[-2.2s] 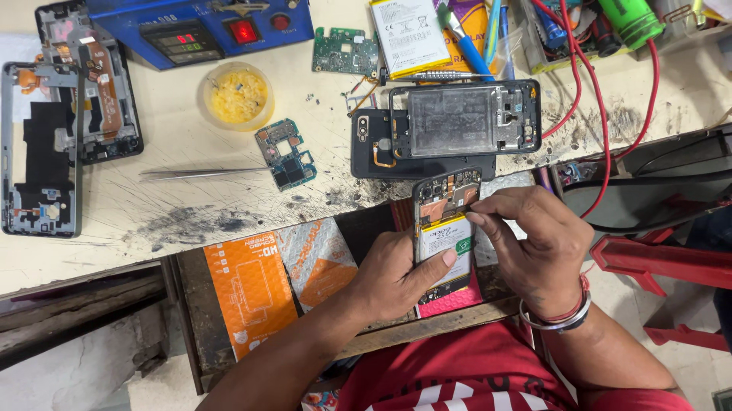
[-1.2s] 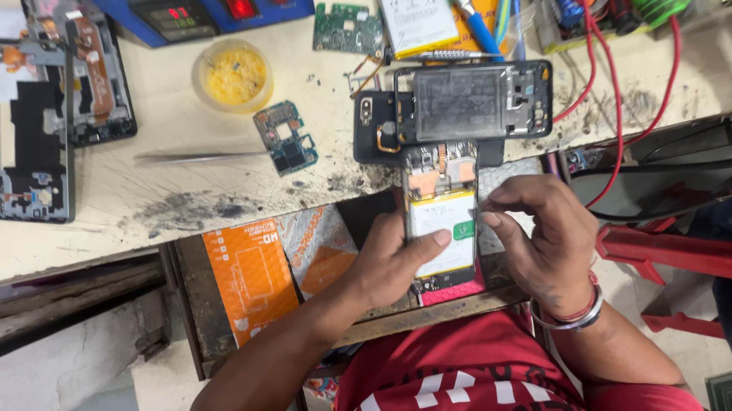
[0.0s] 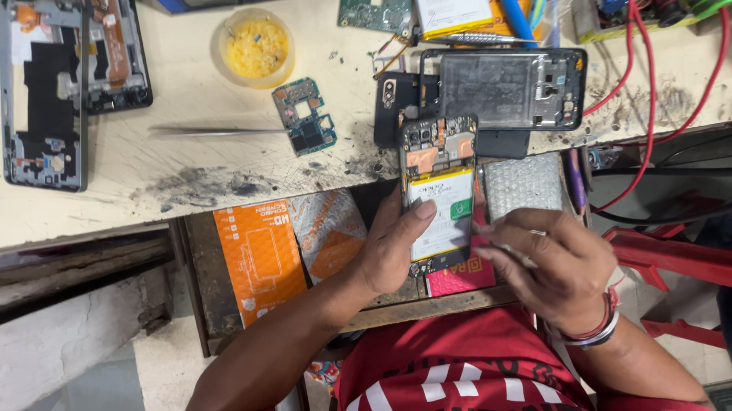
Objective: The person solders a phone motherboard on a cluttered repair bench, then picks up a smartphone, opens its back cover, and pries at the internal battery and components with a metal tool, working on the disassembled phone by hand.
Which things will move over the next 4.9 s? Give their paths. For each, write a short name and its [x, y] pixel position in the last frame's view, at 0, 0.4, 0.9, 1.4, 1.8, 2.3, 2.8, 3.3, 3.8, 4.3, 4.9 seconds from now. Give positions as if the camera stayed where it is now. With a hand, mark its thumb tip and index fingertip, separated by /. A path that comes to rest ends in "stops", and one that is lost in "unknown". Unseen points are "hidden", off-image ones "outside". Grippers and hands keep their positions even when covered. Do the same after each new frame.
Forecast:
opened smartphone with white battery: [440, 194] [450, 207] [454, 212] [452, 212] [451, 212] [454, 215] [455, 219] [445, 224] stops
phone motherboard with copper shields: [439, 145] [456, 163] [461, 170] [460, 168] [459, 168] [461, 172] [462, 181] [451, 187] stops
left hand: [430, 204]/[457, 174] [436, 214]/[466, 188] [448, 219]/[469, 197] [445, 218]/[466, 202] [445, 219]/[464, 204] [447, 218]/[467, 200] [445, 218]/[464, 192] [444, 210]/[467, 205] [450, 214]/[470, 203] [453, 212]/[468, 206] [457, 217]/[467, 209]
right hand: [478, 246]/[489, 228] [479, 201]/[488, 181] [476, 191]/[487, 178] [473, 190]/[487, 181] [473, 189]/[486, 180] [465, 194]/[475, 181] [468, 204]/[477, 195] [494, 230]/[495, 221] [478, 224]/[478, 204] [488, 231]/[470, 212] [476, 217]/[486, 208]

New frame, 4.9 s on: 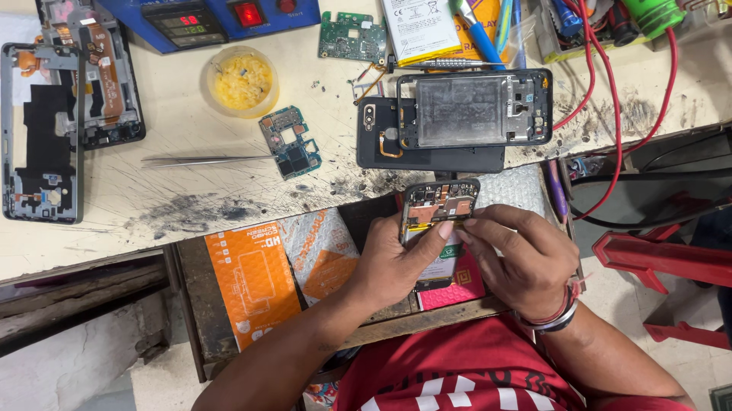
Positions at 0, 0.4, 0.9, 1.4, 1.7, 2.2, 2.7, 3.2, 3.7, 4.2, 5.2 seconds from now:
opened smartphone with white battery: [437, 234] [435, 233] [428, 236] [436, 242] [442, 241] [457, 239] [454, 259] [457, 238] [440, 239] stops
long metal tweezers: [207, 160] [207, 160] [207, 160] [207, 160] [207, 160] [207, 160] [199, 157] [566, 193] [555, 218] [612, 231] [553, 277]
phone motherboard with copper shields: [440, 202] [438, 204] [430, 206] [443, 213] [450, 211] [465, 208] [466, 208] [467, 208] [446, 204] [442, 206] [448, 207]
left hand: [445, 229]/[455, 221] [444, 230]/[454, 215] [438, 229]/[453, 214] [447, 236]/[455, 227] [453, 236]/[463, 221] [468, 231]/[466, 221] [474, 237]/[476, 207] [467, 230]/[472, 213] [449, 231]/[456, 229] stops
right hand: [464, 229]/[472, 220] [464, 227]/[474, 217] [537, 211]/[546, 200] [509, 246]/[504, 229] [533, 217]/[533, 198] [418, 154]/[413, 135] [244, 151]/[243, 136] [594, 190]/[607, 183] [531, 229]/[542, 215] [546, 236]/[560, 225] [495, 249]/[510, 241]

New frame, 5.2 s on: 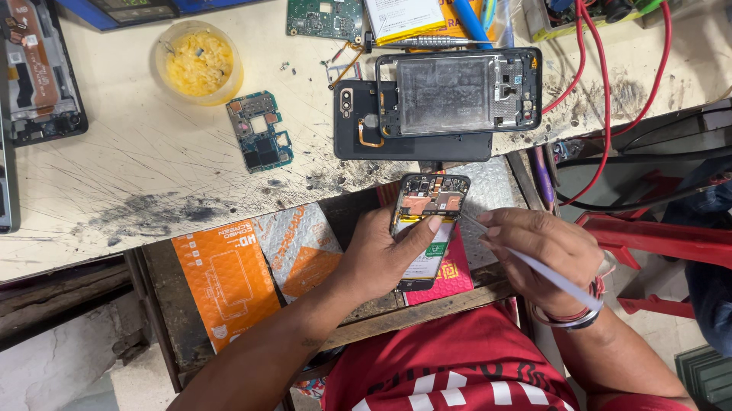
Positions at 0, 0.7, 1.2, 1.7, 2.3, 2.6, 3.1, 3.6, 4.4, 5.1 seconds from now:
opened smartphone with white battery: [427, 232] [427, 233] [429, 240] [433, 245] [434, 254] [436, 255] [436, 257] [437, 259] [440, 256] [446, 253]
long metal tweezers: [542, 268] [546, 251] [553, 232] [550, 245] [548, 256] [547, 261] [547, 265] [550, 267] [553, 260] [622, 207]
phone motherboard with copper shields: [433, 196] [434, 197] [439, 200] [442, 203] [443, 208] [444, 209] [445, 208] [448, 210] [448, 209] [454, 216]
left hand: [436, 223]/[443, 217] [437, 226]/[447, 217] [436, 226]/[455, 222] [437, 231]/[442, 198] [437, 236]/[439, 193] [434, 235]/[441, 194] [427, 233]/[441, 190] [429, 232]/[444, 188] [433, 233]/[434, 178] [443, 235]/[445, 196]
right hand: [482, 239]/[497, 231] [492, 235]/[504, 230] [513, 238]/[518, 226] [517, 249]/[519, 236] [513, 259]/[518, 248] [513, 262]/[519, 253] [512, 263]/[518, 255] [514, 264]/[519, 254] [517, 259]/[524, 246] [555, 220]/[579, 205]

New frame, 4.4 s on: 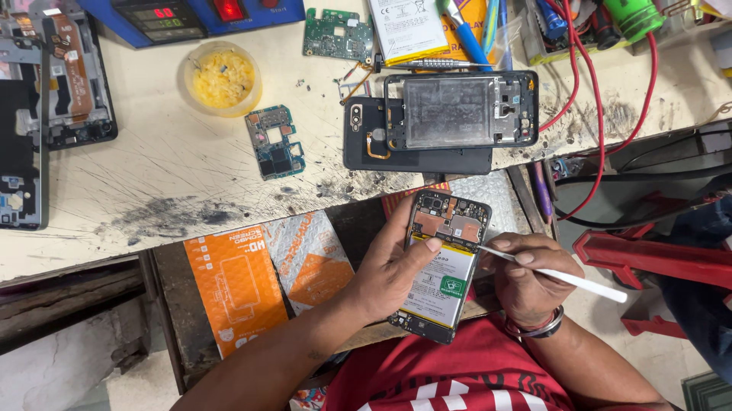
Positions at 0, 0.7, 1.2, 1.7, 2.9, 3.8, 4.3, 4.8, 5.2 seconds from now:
long metal tweezers: [551, 272] [616, 221] [576, 219] [580, 231] [528, 177] [538, 176] [539, 228] [497, 230] [483, 207]
phone motherboard with copper shields: [450, 220] [456, 227] [461, 231] [460, 236] [463, 249] [461, 236] [459, 232] [455, 227] [481, 266]
left hand: [435, 243]/[436, 191] [444, 245]/[447, 207] [450, 250]/[451, 211] [448, 255]/[450, 214] [449, 267]/[454, 221] [452, 256]/[445, 195] [450, 248]/[449, 208] [446, 247]/[443, 203] [443, 248]/[431, 193]
right hand: [517, 271]/[524, 258] [553, 233]/[576, 219] [513, 225]/[532, 210] [510, 233]/[526, 219] [500, 206]/[497, 189] [505, 204]/[506, 185] [530, 242]/[525, 228] [498, 247]/[504, 214] [499, 266]/[504, 256]

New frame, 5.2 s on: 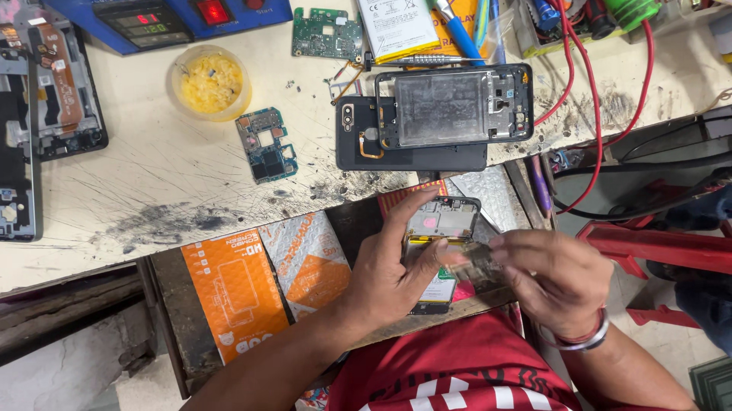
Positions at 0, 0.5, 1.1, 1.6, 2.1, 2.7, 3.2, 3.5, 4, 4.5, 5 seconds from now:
phone motherboard with copper shields: [480, 263] [476, 278] [534, 228] [525, 207] [527, 211] [509, 220] [462, 216] [451, 219] [444, 222] stops
right hand: [498, 262]/[504, 252] [492, 265]/[505, 259] [509, 242]/[527, 228] [512, 228]/[529, 197] [514, 224]/[528, 206] [509, 232]/[517, 211] [484, 222]/[487, 197] [479, 223]/[470, 203] [468, 225]/[456, 203] [467, 216]/[463, 203] [467, 220]/[464, 204]

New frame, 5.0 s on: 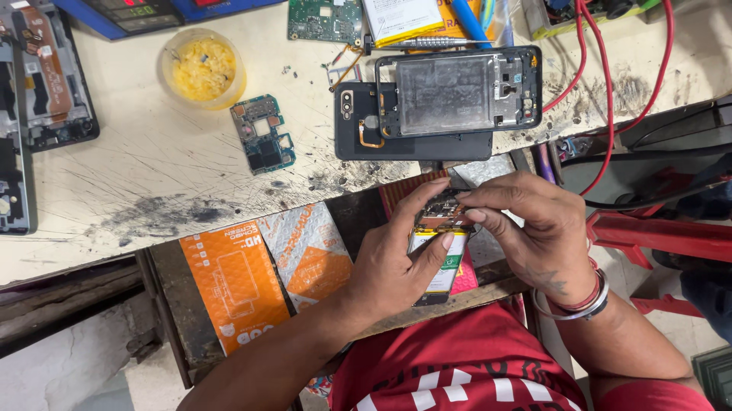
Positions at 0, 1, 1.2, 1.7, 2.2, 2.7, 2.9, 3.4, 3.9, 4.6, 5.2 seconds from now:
opened smartphone with white battery: [437, 248] [440, 245] [439, 246] [438, 249] [444, 253] [446, 255] [448, 256] [449, 249] [447, 240] [450, 242] [454, 250]
phone motherboard with copper shields: [446, 212] [447, 210] [446, 210] [445, 214] [451, 219] [454, 221] [459, 220] [458, 216] [452, 208] [453, 213] [461, 222]
left hand: [450, 239]/[437, 182] [450, 235]/[424, 166] [451, 234]/[420, 163] [450, 235]/[428, 170] [453, 239]/[439, 177] [450, 238]/[443, 179] [439, 225]/[444, 180] [436, 219]/[449, 190] [429, 219]/[437, 184] [433, 229]/[436, 193] [438, 231]/[445, 198]
right hand: [470, 211]/[467, 195] [479, 206]/[466, 190] [476, 207]/[467, 188] [467, 215]/[467, 191] [459, 220]/[469, 191] [455, 222]/[457, 197] [459, 222]/[456, 195] [479, 218]/[471, 189] [482, 222]/[497, 193] [490, 240]/[495, 203] [492, 220]/[503, 210]

